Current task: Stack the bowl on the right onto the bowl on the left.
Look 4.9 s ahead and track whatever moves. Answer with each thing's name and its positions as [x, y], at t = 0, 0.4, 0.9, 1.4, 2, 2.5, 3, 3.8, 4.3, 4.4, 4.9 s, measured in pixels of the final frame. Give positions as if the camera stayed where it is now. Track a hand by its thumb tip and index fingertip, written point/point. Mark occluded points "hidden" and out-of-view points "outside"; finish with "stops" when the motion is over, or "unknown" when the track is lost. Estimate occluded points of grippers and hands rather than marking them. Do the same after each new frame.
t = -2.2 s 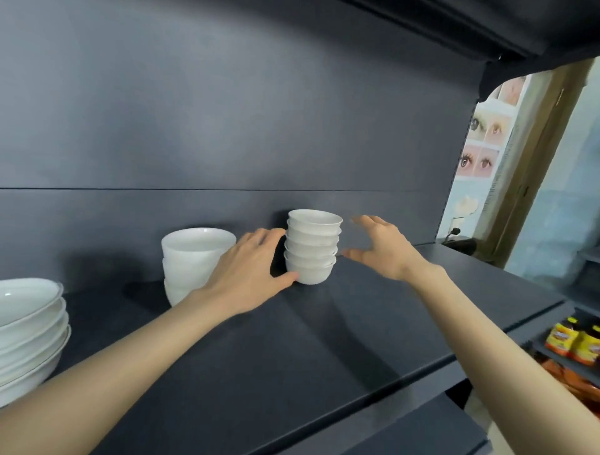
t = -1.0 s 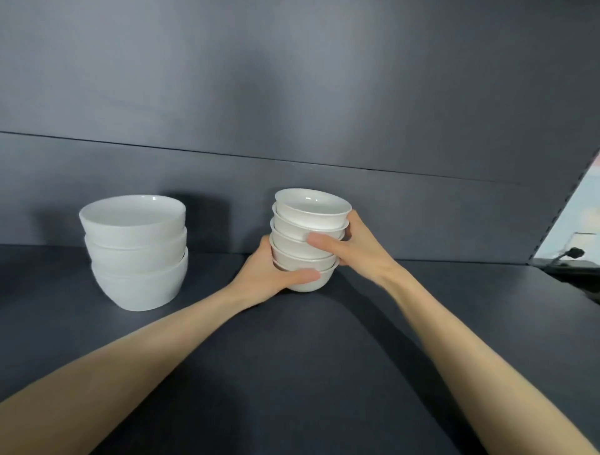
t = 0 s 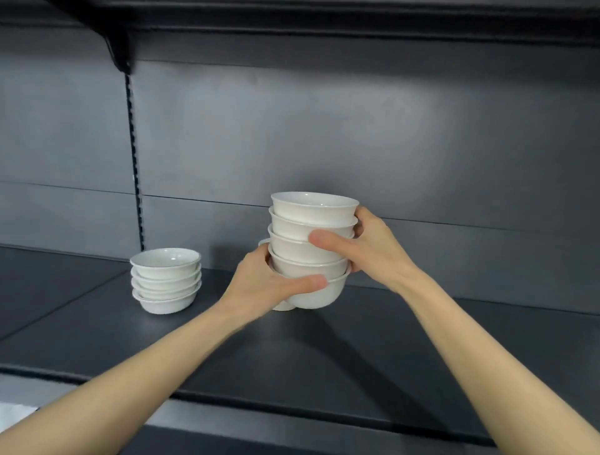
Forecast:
stack of five small white flared bowls: [312, 250] outside outside outside outside outside outside outside outside outside outside
left hand: [326, 284]/[305, 250] [41, 333]/[66, 275] outside outside outside outside outside outside outside outside outside
right hand: [313, 238]/[325, 207] outside/[90, 215] outside outside outside outside outside outside outside stops

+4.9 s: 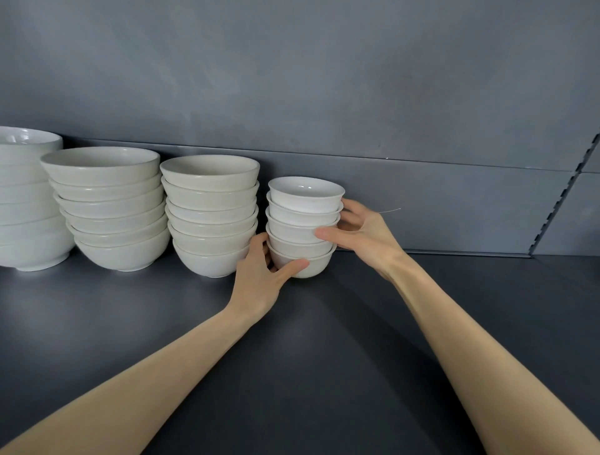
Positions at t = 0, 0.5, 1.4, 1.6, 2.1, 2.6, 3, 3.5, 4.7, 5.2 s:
left hand: [305, 260]/[279, 230] [309, 258]/[285, 231] [305, 258]/[279, 227] [305, 258]/[280, 226] [304, 257]/[279, 223] [306, 261]/[278, 226] [302, 296]/[283, 263] [520, 289]/[504, 196] outside outside
right hand: [316, 232]/[324, 197] [318, 227]/[324, 195] [318, 226]/[327, 192] [319, 226]/[329, 192] [319, 225]/[329, 194] [319, 226]/[328, 198] [351, 263]/[363, 228] outside outside outside

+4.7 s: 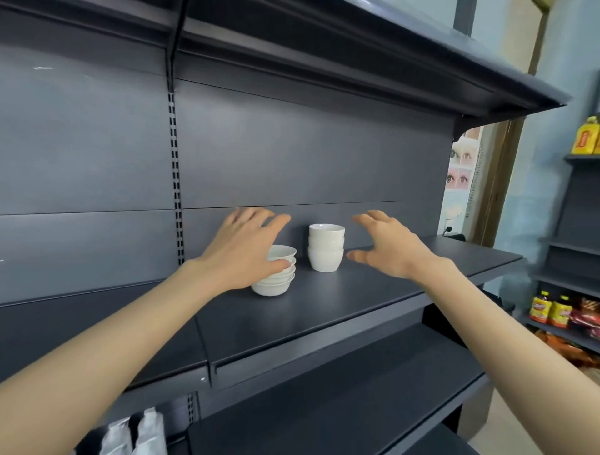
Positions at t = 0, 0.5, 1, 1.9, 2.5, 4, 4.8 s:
stack of three deep white bowls: [326, 248] [326, 248] [326, 248] [334, 242] [374, 228] outside outside
left hand: [294, 255]/[291, 209] [329, 240]/[323, 210] [339, 254]/[311, 224] [341, 256]/[327, 241] [377, 247]/[358, 228] outside outside
right hand: [348, 251]/[353, 215] [358, 234]/[362, 211] [343, 237]/[341, 215] [334, 235]/[335, 223] [374, 217]/[367, 202] outside outside

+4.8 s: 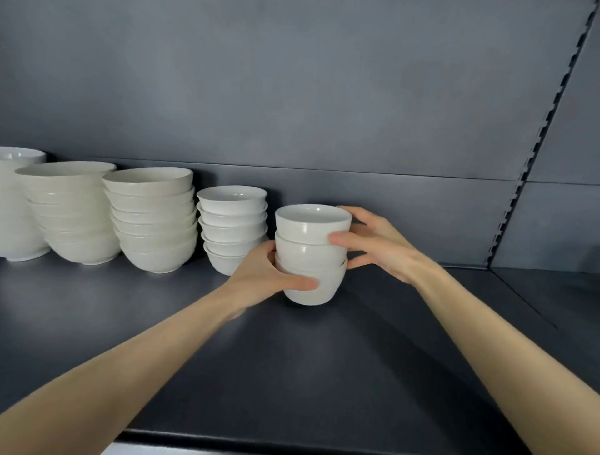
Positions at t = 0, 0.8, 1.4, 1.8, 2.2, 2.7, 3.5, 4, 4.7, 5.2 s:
stack of three deep white bowls: [312, 254] [307, 246] [305, 241] [305, 240] [304, 240] [298, 234] stops
left hand: [319, 287]/[305, 247] [300, 273]/[283, 255] [292, 261]/[288, 251] [290, 259]/[284, 246] [289, 259]/[283, 247] [289, 276]/[281, 279] [520, 307]/[500, 205] outside outside outside
right hand: [327, 239]/[327, 211] [317, 239]/[327, 209] [318, 233]/[326, 206] [317, 232]/[327, 206] [316, 232]/[327, 206] [323, 251]/[334, 219] outside outside outside outside

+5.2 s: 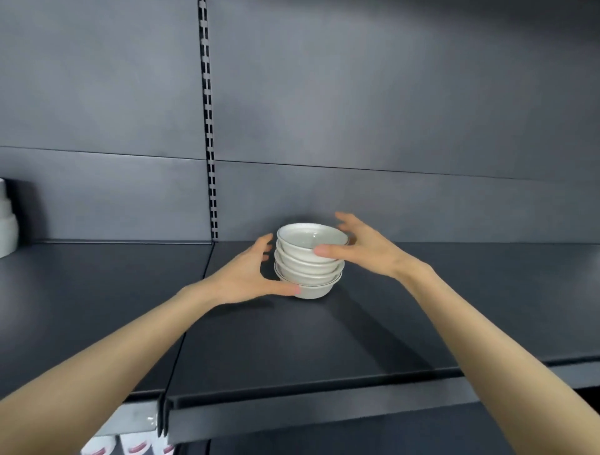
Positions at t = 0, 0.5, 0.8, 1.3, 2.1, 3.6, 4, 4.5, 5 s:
stack of shallow white dishes: [309, 261] [314, 260] [309, 259] [189, 221] outside [32, 231] [32, 225] [41, 225] [40, 225]
left hand: [302, 290]/[282, 232] [314, 294]/[318, 251] [317, 294]/[296, 251] [195, 260]/[178, 205] outside [20, 261]/[32, 225] [26, 254]/[19, 230] [26, 249]/[36, 232] [21, 239]/[35, 236]
right hand: [313, 248]/[334, 210] [316, 262]/[329, 220] [311, 261]/[317, 220] [191, 216]/[205, 181] outside [34, 237]/[80, 202] [39, 227]/[71, 200] [46, 231]/[88, 198] [47, 242]/[74, 210]

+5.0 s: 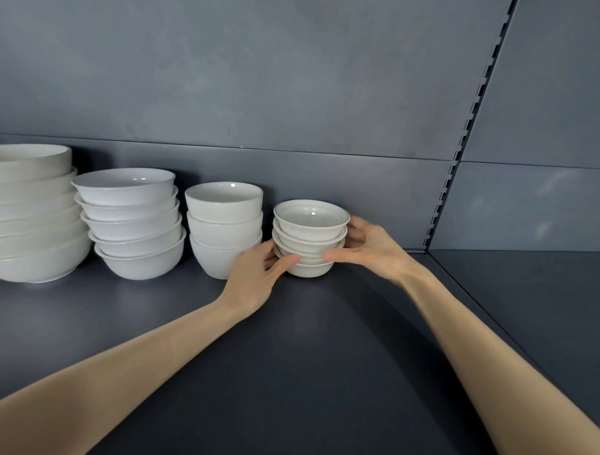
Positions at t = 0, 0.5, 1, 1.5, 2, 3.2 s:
left hand: [297, 253]/[295, 249] [294, 250]/[289, 257] [294, 249]/[286, 263] [309, 270]/[293, 239] stops
right hand: [325, 258]/[326, 219] [324, 258]/[324, 224] [324, 255]/[325, 224] [326, 241]/[327, 218] [325, 227]/[342, 198] [325, 223]/[330, 203]

